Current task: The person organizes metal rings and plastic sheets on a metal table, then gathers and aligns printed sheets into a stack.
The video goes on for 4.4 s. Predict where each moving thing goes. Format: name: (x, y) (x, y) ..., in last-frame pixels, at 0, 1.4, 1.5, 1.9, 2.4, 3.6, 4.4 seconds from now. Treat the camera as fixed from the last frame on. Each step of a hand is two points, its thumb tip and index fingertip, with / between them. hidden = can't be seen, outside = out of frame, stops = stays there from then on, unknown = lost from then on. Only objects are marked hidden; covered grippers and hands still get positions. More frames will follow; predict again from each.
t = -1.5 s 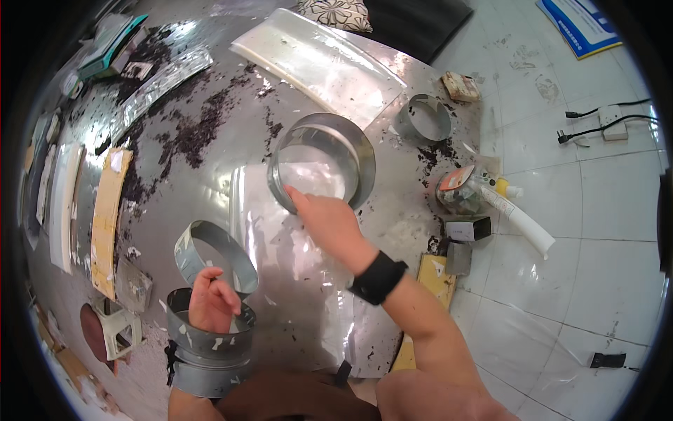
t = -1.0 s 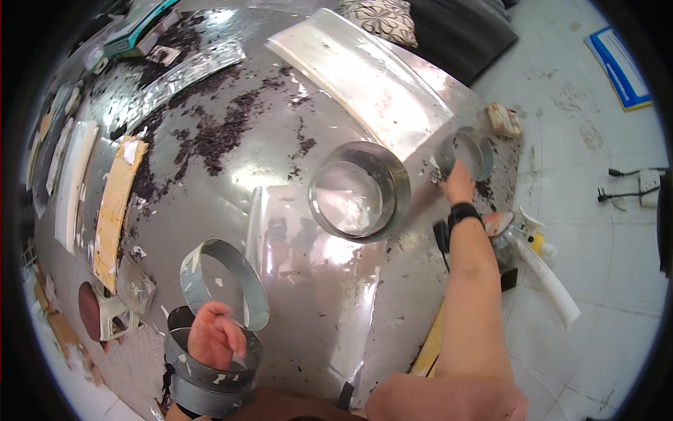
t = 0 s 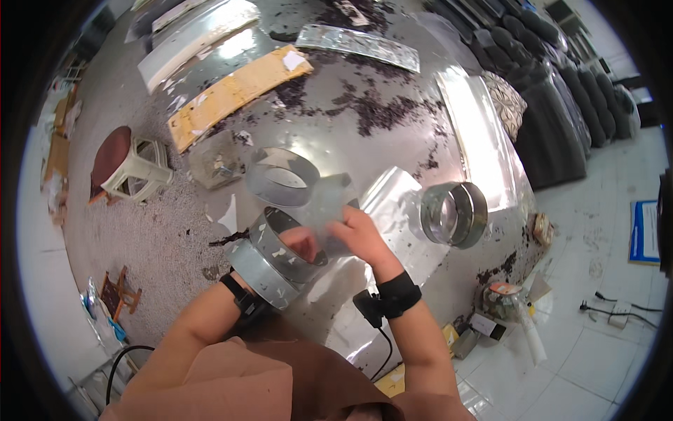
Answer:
stack of gray metal rings: (276, 253) (116, 229) (109, 239) (139, 262) (216, 307) (291, 346) (352, 340)
gray metal ring: (331, 214) (80, 255) (68, 267) (116, 331) outside outside outside
left hand: (308, 246)/(314, 252) (116, 237)/(134, 238) (115, 249)/(134, 249) (146, 277)/(168, 273) (212, 277)/(228, 260) (228, 337)/(241, 329) (332, 333)/(346, 316)
right hand: (330, 229)/(326, 222) (135, 280)/(141, 245) (125, 290)/(129, 249) (160, 329)/(166, 288) (270, 389)/(269, 329) (275, 397)/(314, 366) (348, 362)/(361, 342)

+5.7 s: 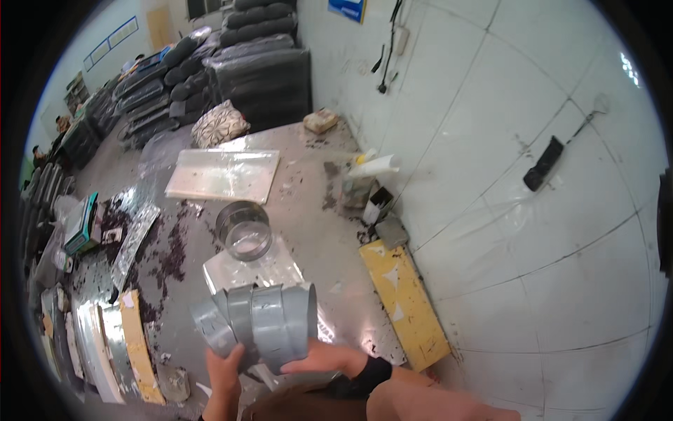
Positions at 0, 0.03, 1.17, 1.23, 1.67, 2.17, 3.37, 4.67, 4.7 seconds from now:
stack of gray metal rings: (258, 321) (261, 321) (306, 351) (312, 349) (315, 365) (315, 347) (322, 280) (242, 388) (240, 390)
gray metal ring: hidden hidden hidden hidden hidden hidden (374, 271) (311, 225) (309, 226)
clear plastic tie strip: hidden hidden hidden hidden hidden (511, 206) (482, 234) hidden hidden
left hand: (240, 347)/(226, 328) (247, 349)/(233, 330) (241, 369)/(265, 346) (245, 365)/(271, 345) (242, 379)/(278, 358) (247, 364)/(284, 337) (267, 272)/(318, 245) (236, 360)/(258, 355) (231, 360)/(251, 355)
right hand: (288, 370)/(268, 348) (285, 374)/(265, 353) (267, 370)/(279, 333) (269, 373)/(281, 336) outside (499, 243)/(494, 236) (507, 236)/(510, 239) (312, 250)/(312, 252) (311, 252)/(312, 253)

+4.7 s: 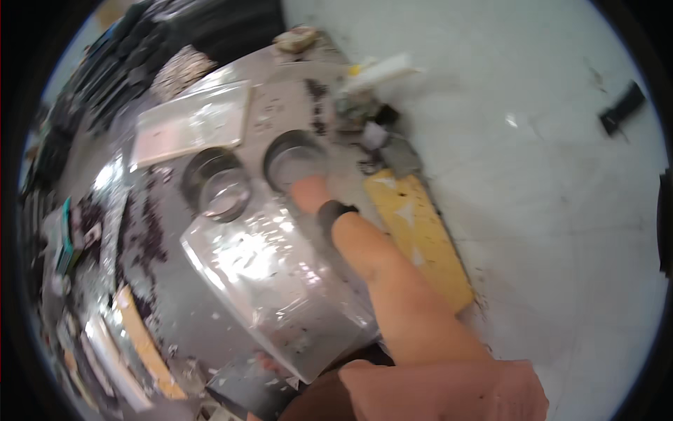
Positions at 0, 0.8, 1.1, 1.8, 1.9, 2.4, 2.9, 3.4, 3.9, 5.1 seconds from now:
stack of gray metal rings: (250, 386) (308, 395) (284, 392) (280, 371) (284, 367) (293, 384) (298, 399) outside (551, 294) (547, 192)
clear plastic tie strip: hidden (612, 217) (612, 217) (610, 151) (592, 146) (600, 166) (638, 189) hidden hidden (640, 274)
left hand: (233, 352)/(252, 342) (316, 392)/(350, 371) (278, 365)/(320, 351) (275, 332)/(322, 322) (281, 332)/(329, 324) (286, 347)/(335, 342) (275, 366)/(327, 367) (422, 402)/(479, 365) (647, 171)/(642, 184) (506, 180)/(495, 184)
right hand: (302, 193)/(303, 194) (402, 360)/(405, 330) (549, 169)/(568, 161) (550, 107)/(540, 102) (531, 108)/(523, 104) (545, 127)/(546, 126) (581, 138)/(583, 131) (609, 173)/(599, 165) (614, 193)/(599, 188) (582, 258)/(566, 252)

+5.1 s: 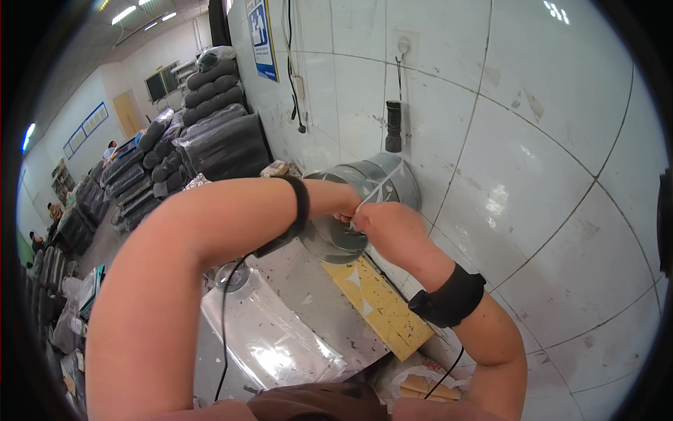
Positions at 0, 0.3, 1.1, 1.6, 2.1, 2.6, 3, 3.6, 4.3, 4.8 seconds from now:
stack of gray metal rings: (360, 205) (350, 233) (350, 214) (346, 202) (342, 168) (349, 190) (356, 186) (351, 188) (360, 192) (350, 189)
clear plastic tie strip: (376, 189) (368, 198) (370, 148) (361, 129) (372, 82) (363, 104) (380, 96) (387, 104) (390, 101) (366, 123)
left hand: (356, 216)/(353, 221) (363, 204)/(356, 214) (367, 126)/(361, 143) (359, 95)/(353, 109) (370, 81)/(368, 90) (375, 91)/(380, 97) (383, 94)/(385, 103) (390, 118)/(389, 117) (373, 101)/(378, 112) (355, 95)/(358, 109)
right hand: (365, 217)/(363, 223) (380, 195)/(382, 200) (393, 143)/(403, 153) (399, 125)/(406, 137) (368, 102)/(368, 111) (375, 85)/(389, 96) (385, 65)/(384, 72) (390, 106)/(388, 107) (397, 88)/(392, 95) (385, 148)/(384, 154)

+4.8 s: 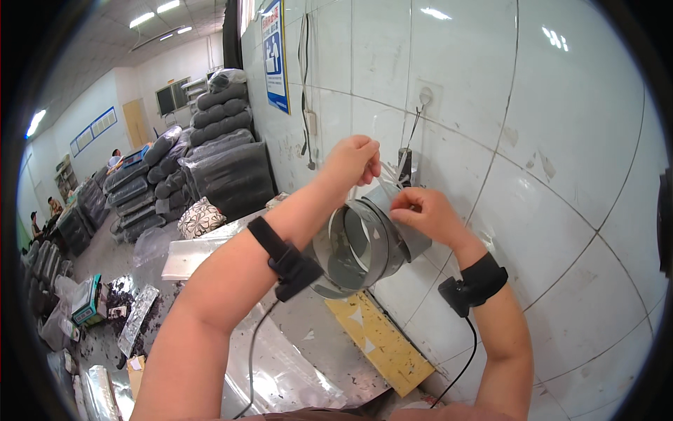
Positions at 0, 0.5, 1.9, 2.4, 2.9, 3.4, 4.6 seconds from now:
stack of gray metal rings: (368, 240) (367, 239) (368, 244) (371, 245) (367, 243) (371, 249) (339, 236)
clear plastic tie strip: (387, 175) (378, 151) (396, 174) (385, 170) (379, 181) (377, 175) (396, 169)
left hand: (377, 145)/(379, 160) (374, 139)/(372, 161) (396, 181)/(378, 187) (382, 167)/(378, 185) (377, 178)/(376, 174) (373, 166)/(364, 163) (299, 214)/(298, 208)
right hand: (404, 201)/(402, 207) (392, 159)/(380, 163) (401, 160)/(400, 166) (397, 170)/(398, 180) (388, 178)/(380, 180) (390, 171)/(388, 175) (365, 203)/(368, 186)

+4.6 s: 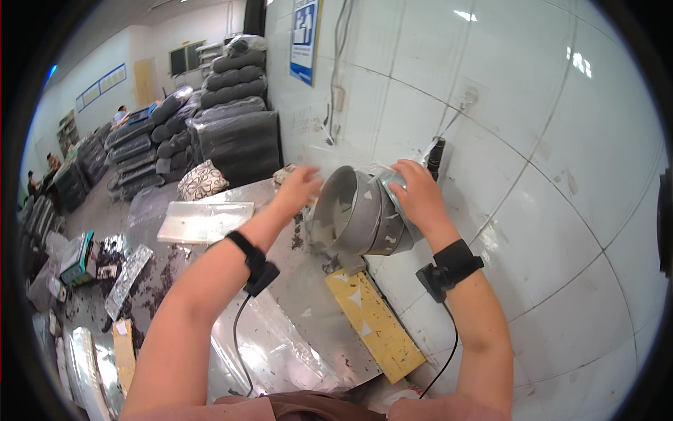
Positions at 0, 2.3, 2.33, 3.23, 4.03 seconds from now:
stack of gray metal rings: (368, 213) (311, 256) stops
thick stack of clear plastic sheets: (84, 370) (84, 370) (84, 370) (99, 376) (102, 382)
right hand: (391, 184)/(396, 168) (137, 411)/(137, 405) (133, 410)/(133, 403) (121, 409)/(128, 407) (117, 417)/(118, 407)

